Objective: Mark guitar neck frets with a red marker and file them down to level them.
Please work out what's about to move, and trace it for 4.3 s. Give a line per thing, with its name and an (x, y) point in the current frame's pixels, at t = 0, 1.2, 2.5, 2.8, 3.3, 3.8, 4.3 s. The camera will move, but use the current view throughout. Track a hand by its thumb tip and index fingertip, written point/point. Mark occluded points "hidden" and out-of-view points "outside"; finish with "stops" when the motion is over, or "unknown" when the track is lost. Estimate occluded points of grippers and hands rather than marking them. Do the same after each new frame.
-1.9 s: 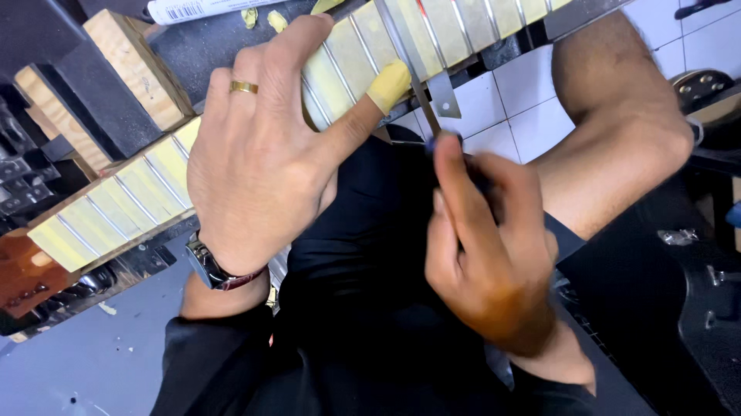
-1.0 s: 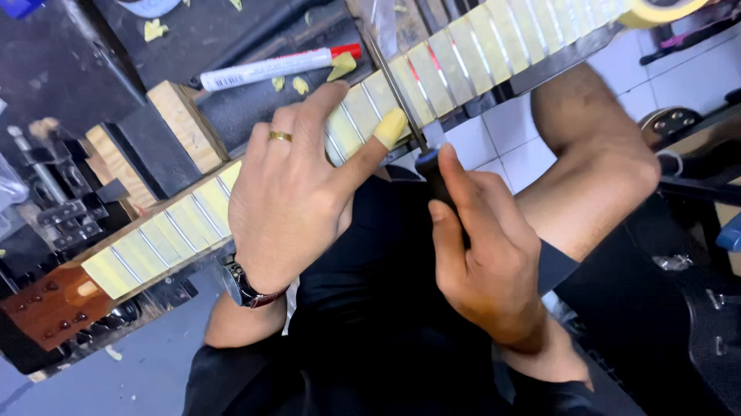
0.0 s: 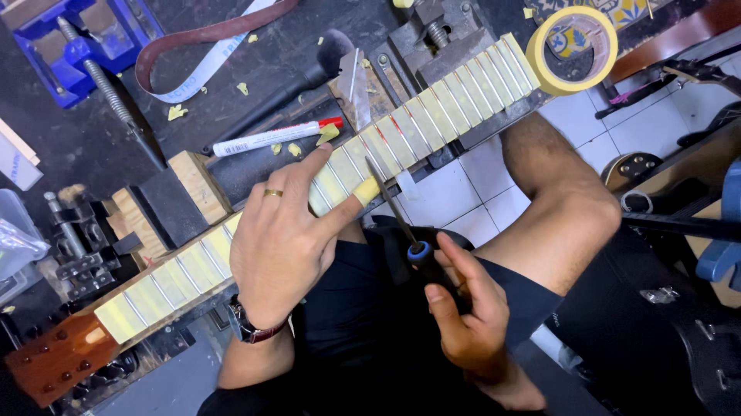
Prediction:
metal file with black and blue handle: (415, 243) (435, 253) (427, 254) (435, 261) (437, 255) (427, 241) (420, 213)
left hand: (334, 204)/(351, 209) (345, 200)/(366, 191) (342, 193)/(367, 192) (335, 193)/(371, 189) (342, 191)/(373, 185) (354, 195)/(373, 185) (345, 192)/(370, 193)
right hand: (433, 285)/(445, 239) (458, 296)/(503, 300) (442, 293)/(440, 267) (447, 296)/(441, 267) (449, 288)/(450, 258) (441, 277)/(440, 242) (438, 253)/(440, 214)

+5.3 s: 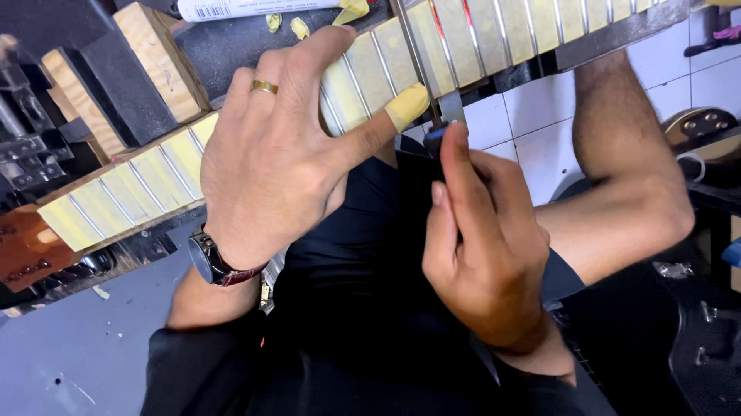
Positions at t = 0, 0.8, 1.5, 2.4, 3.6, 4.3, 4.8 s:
metal file with black and blue handle: (438, 125) (453, 205) (449, 169) (427, 117) (475, 177) (473, 163) (456, 184)
left hand: (358, 99)/(391, 109) (381, 110)/(390, 97) (366, 105)/(395, 105) (344, 103)/(403, 88) (373, 100)/(401, 107) (362, 108)/(404, 100) (369, 98)/(398, 112)
right hand: (447, 194)/(457, 145) (457, 259)/(473, 219) (458, 223)/(467, 175) (438, 187)/(445, 126) (501, 224)/(506, 174) (511, 212)/(500, 165) (463, 225)/(475, 189)

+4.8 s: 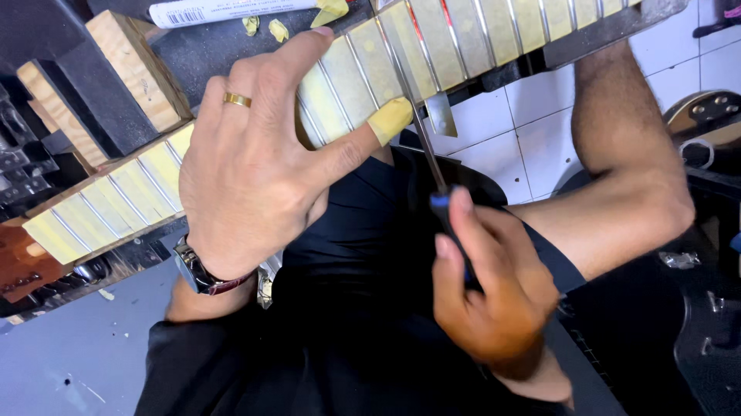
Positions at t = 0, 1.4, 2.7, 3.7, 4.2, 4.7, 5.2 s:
metal file with black and blue handle: (442, 191) (423, 159) (414, 120) (431, 166) (489, 163) (510, 239) (474, 211)
left hand: (348, 104)/(379, 117) (312, 105)/(378, 107) (344, 112)/(373, 121) (312, 121)/(359, 109) (335, 111)/(347, 99) (311, 96)/(386, 96) (373, 107)/(319, 60)
right hand: (450, 232)/(461, 195) (443, 212)/(413, 174) (447, 194)/(408, 140) (446, 218)/(430, 172) (489, 216)/(511, 173) (499, 285)/(541, 251) (483, 258)/(499, 215)

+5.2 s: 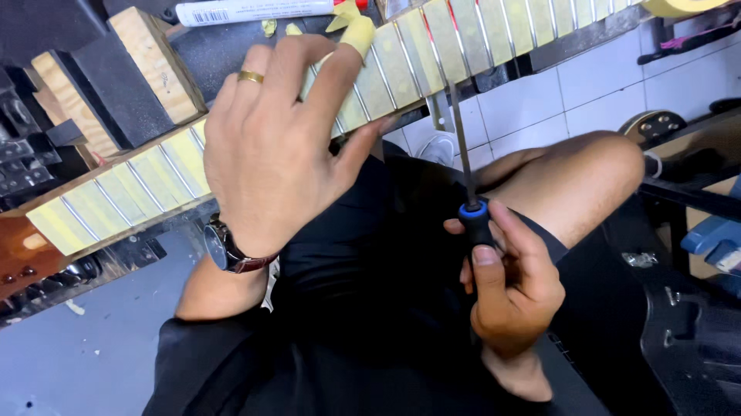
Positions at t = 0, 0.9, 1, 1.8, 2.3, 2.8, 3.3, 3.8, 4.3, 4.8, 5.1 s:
metal file with black and blue handle: (472, 202) (463, 205) (442, 149) (450, 156) (454, 167) (442, 140) (455, 157) (441, 139) (438, 141) (455, 165) (448, 173)
left hand: (385, 106)/(344, 60) (327, 102)/(395, 87) (322, 102)/(397, 85) (323, 107)/(400, 81) (359, 104)/(403, 96) (344, 95)/(408, 88) (351, 100)/(396, 101) (331, 98)/(406, 90) (338, 95)/(392, 101) (360, 98)/(375, 81) (334, 97)/(391, 105)
right hand: (482, 244)/(495, 206) (472, 232)/(468, 200) (462, 194)/(456, 155) (465, 201)/(458, 161) (471, 217)/(482, 162) (463, 191)/(462, 144) (468, 202)/(481, 155) (456, 191)/(455, 151) (453, 191)/(456, 149) (467, 210)/(479, 168) (455, 212)/(462, 180)

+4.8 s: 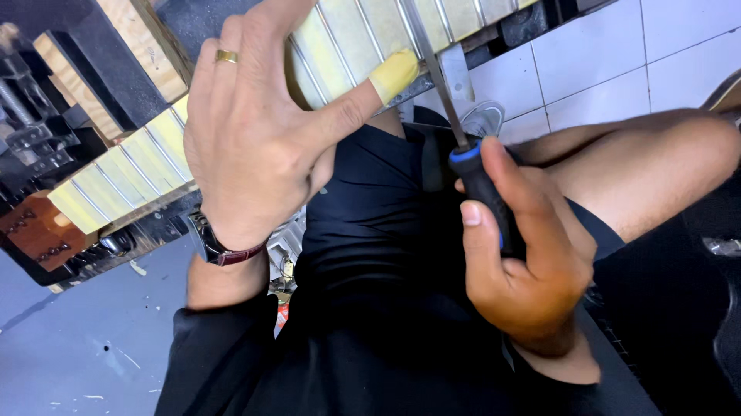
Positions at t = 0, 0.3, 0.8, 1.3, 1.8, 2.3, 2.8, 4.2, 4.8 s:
metal file with black and blue handle: (463, 146) (454, 155) (462, 132) (433, 78) (424, 62) (447, 118) (434, 108) (447, 140) (426, 75)
left hand: (350, 67)/(364, 46) (325, 67)/(385, 74) (317, 55)/(385, 74) (312, 68)/(385, 63) (318, 67)/(382, 60) (326, 61)/(388, 65) (337, 66)/(379, 74) (353, 59)/(384, 54) (328, 77)/(366, 69)
right hand: (476, 199)/(492, 148) (461, 201)/(469, 164) (473, 188)/(490, 136) (447, 153)/(450, 94) (446, 148)/(452, 78) (466, 183)/(475, 122) (453, 174)/(463, 109) (457, 202)/(466, 144) (447, 160)/(449, 86)

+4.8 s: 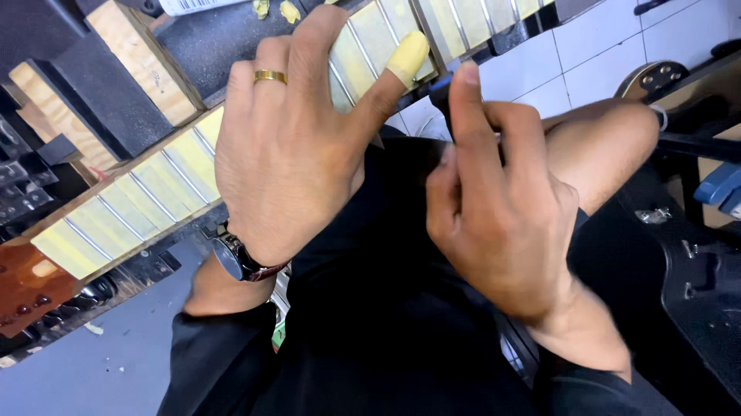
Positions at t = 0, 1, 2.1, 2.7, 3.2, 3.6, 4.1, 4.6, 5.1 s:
metal file with black and blue handle: (445, 79) (465, 124) (461, 129) (429, 123) (555, 194) (501, 144) (488, 151) (492, 154) (511, 99)
left hand: (348, 87)/(388, 77) (349, 77)/(386, 68) (375, 79)/(362, 31) (378, 82)/(365, 33) (381, 84)/(382, 75) (397, 89)/(345, 19) (361, 74)/(411, 69) (349, 79)/(417, 65) (359, 79)/(414, 67)
right hand: (466, 153)/(470, 85) (486, 190)/(489, 130) (476, 147)/(470, 124) (445, 136)/(436, 113) (581, 232)/(568, 181) (526, 199)/(529, 138) (508, 204)/(510, 156) (509, 204)/(514, 152) (524, 164)/(540, 104)

